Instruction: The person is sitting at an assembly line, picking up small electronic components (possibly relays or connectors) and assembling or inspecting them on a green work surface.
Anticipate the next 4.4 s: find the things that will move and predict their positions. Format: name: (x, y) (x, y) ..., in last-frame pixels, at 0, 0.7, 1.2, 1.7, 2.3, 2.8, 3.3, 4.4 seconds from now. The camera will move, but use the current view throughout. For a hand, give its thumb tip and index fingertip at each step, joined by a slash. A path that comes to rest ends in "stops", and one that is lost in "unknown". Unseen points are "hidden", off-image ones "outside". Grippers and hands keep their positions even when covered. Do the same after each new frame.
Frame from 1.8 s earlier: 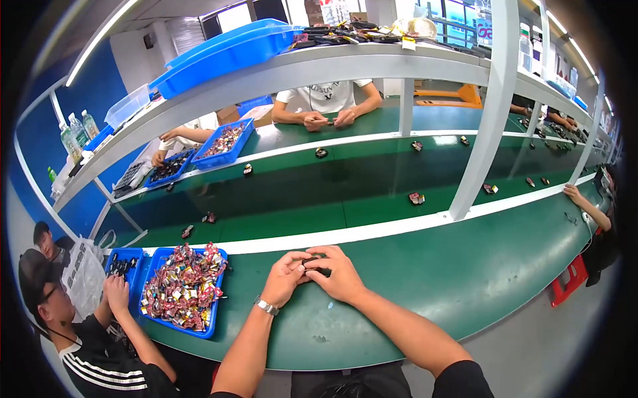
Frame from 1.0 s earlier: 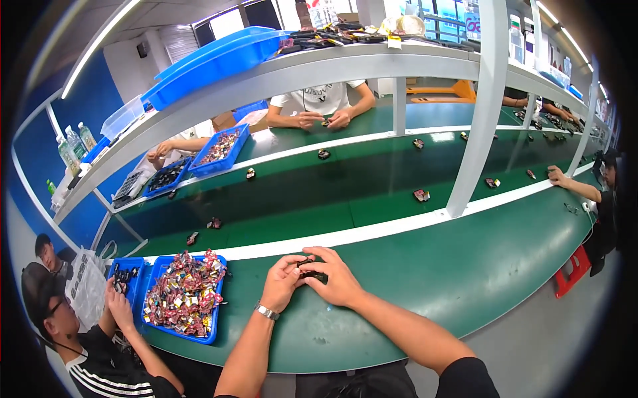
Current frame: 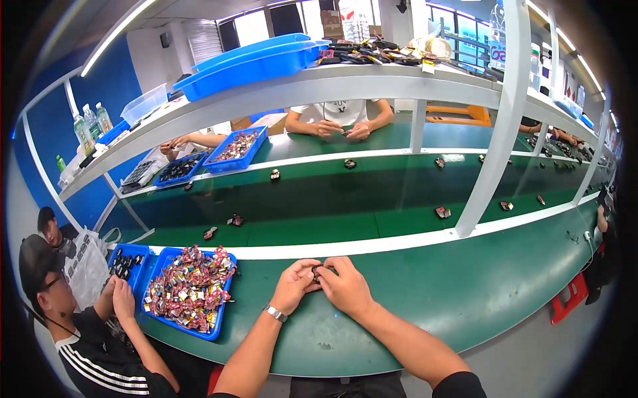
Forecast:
small black and red electronic module: (317, 275) (318, 276) (332, 279) (334, 199) (371, 219) stops
small black and red electronic module: (235, 221) (235, 221) (235, 221) (235, 221) (275, 229) (319, 289) (321, 279) (323, 278)
small black screwdriver: hidden hidden (334, 263) (323, 203) (302, 210) hidden hidden (339, 282)
left hand: (313, 273)/(317, 263) (314, 272)/(319, 264) (322, 269)/(324, 263) (309, 256)/(309, 269) (298, 252)/(302, 266) (319, 273)/(329, 271) (321, 277)/(328, 263) (320, 279)/(327, 268)
right hand: (323, 279)/(321, 271) (323, 276)/(321, 271) (332, 265)/(331, 258) (325, 210)/(330, 196) (303, 234)/(305, 212) (337, 293)/(329, 265) (334, 285)/(329, 276) (331, 288)/(329, 283)

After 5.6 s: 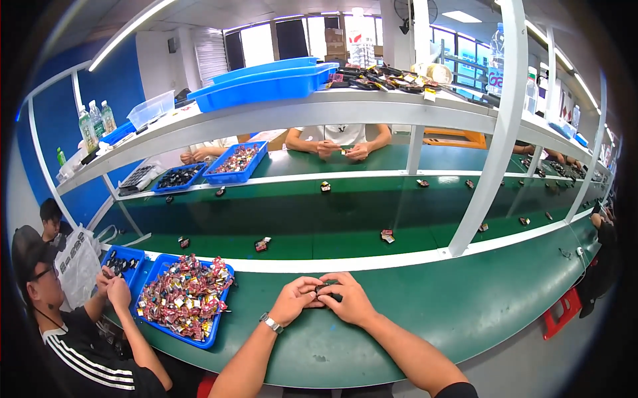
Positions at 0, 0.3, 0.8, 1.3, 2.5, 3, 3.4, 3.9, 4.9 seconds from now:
small black and red electronic module: (321, 292) (320, 292) (320, 289) (323, 288) (318, 287) (309, 293) (309, 295) (368, 315) (375, 276)
left hand: (314, 293)/(321, 283) (314, 293)/(320, 283) (314, 292)/(320, 283) (313, 291)/(318, 284) (313, 288)/(317, 279) (314, 288)/(319, 280) (314, 286)/(318, 278) (296, 291)/(299, 285) (239, 347)/(231, 360)
right hand: (323, 298)/(321, 293) (323, 298)/(320, 292) (322, 298)/(319, 291) (324, 297)/(320, 291) (323, 291)/(323, 286) (323, 291)/(322, 287) (320, 291)/(321, 284) (361, 287)/(364, 278) (351, 239)/(362, 226)

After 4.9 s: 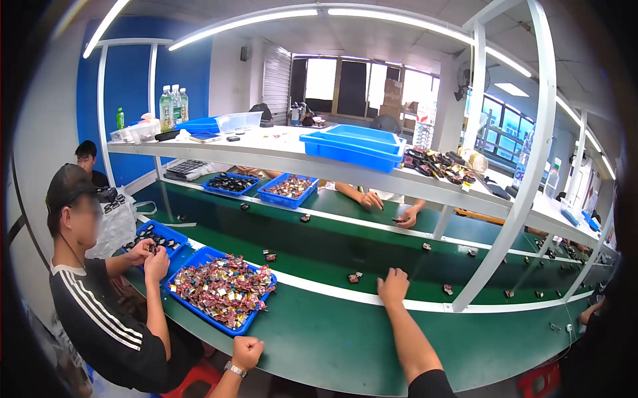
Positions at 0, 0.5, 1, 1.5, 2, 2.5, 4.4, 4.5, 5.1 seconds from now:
small black and red electronic module: (443, 297) (460, 281) stops
small black and red electronic module: (354, 278) (371, 287) (380, 307) (378, 308) (356, 317) stops
left hand: (263, 342)/(250, 352) (298, 347)/(287, 349) (373, 340)/(369, 335) (346, 295)/(342, 300) (346, 314)/(354, 315) (345, 311)/(351, 306) stops
right hand: (378, 280)/(389, 272) (359, 290)/(371, 276) (365, 315)/(377, 297) (362, 321)/(370, 298) (358, 327)/(354, 305) (355, 317)/(354, 309) (350, 321)/(349, 315) stops

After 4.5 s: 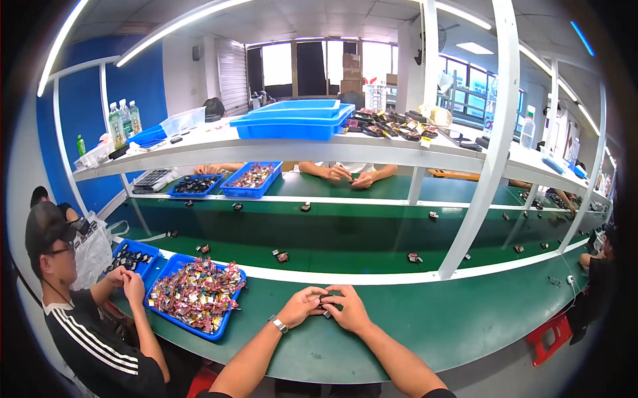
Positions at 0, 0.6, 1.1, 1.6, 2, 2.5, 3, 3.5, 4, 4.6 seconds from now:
small black and red electronic module: (325, 303) (351, 291) (345, 277) (337, 279) (326, 287) (337, 299) (331, 289) (404, 259) stops
small black and red electronic module: (281, 257) (281, 257) (281, 257) (281, 257) (281, 257) (281, 257) (281, 257) (300, 261) (303, 307) (326, 301)
small black screwdriver: (335, 305) (333, 307) (334, 306) (333, 305) (334, 301) (335, 297) (348, 283) hidden hidden hidden
left hand: (319, 299)/(324, 293) (317, 299)/(322, 292) (320, 300)/(324, 293) (320, 297)/(324, 291) (322, 297)/(326, 291) (322, 298)/(325, 295) (311, 288)/(314, 286) (306, 285)/(309, 286) (313, 287)/(323, 289) (321, 298)/(327, 291)
right hand: (326, 306)/(324, 300) (325, 305)/(322, 298) (326, 306)/(324, 299) (327, 301)/(327, 295) (326, 301)/(327, 295) (330, 299)/(332, 291) (346, 285)/(347, 282) (320, 263)/(334, 251) (331, 308)/(330, 281) (328, 307)/(326, 302)

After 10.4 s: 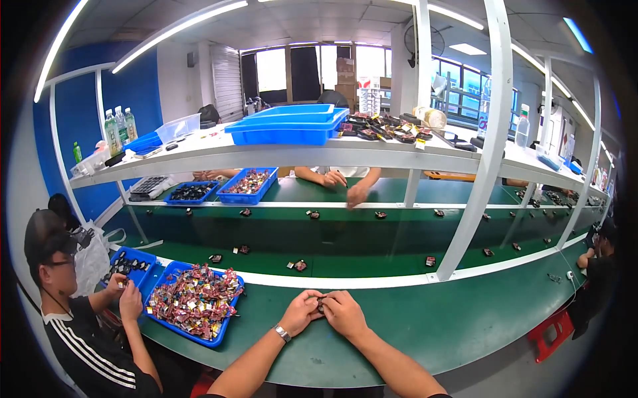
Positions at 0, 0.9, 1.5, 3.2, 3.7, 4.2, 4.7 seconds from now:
small black and red electronic module: (321, 304) (326, 309) (325, 311) (393, 264) stops
small black and red electronic module: (299, 266) (299, 266) (299, 266) (355, 282) (333, 299) (316, 281) (318, 289)
right hand: (325, 306)/(324, 302) (327, 302)/(328, 297) (326, 302)/(328, 298) (330, 281)/(338, 267) (335, 301)/(338, 280) (331, 298)/(331, 288) (332, 301)/(331, 296)

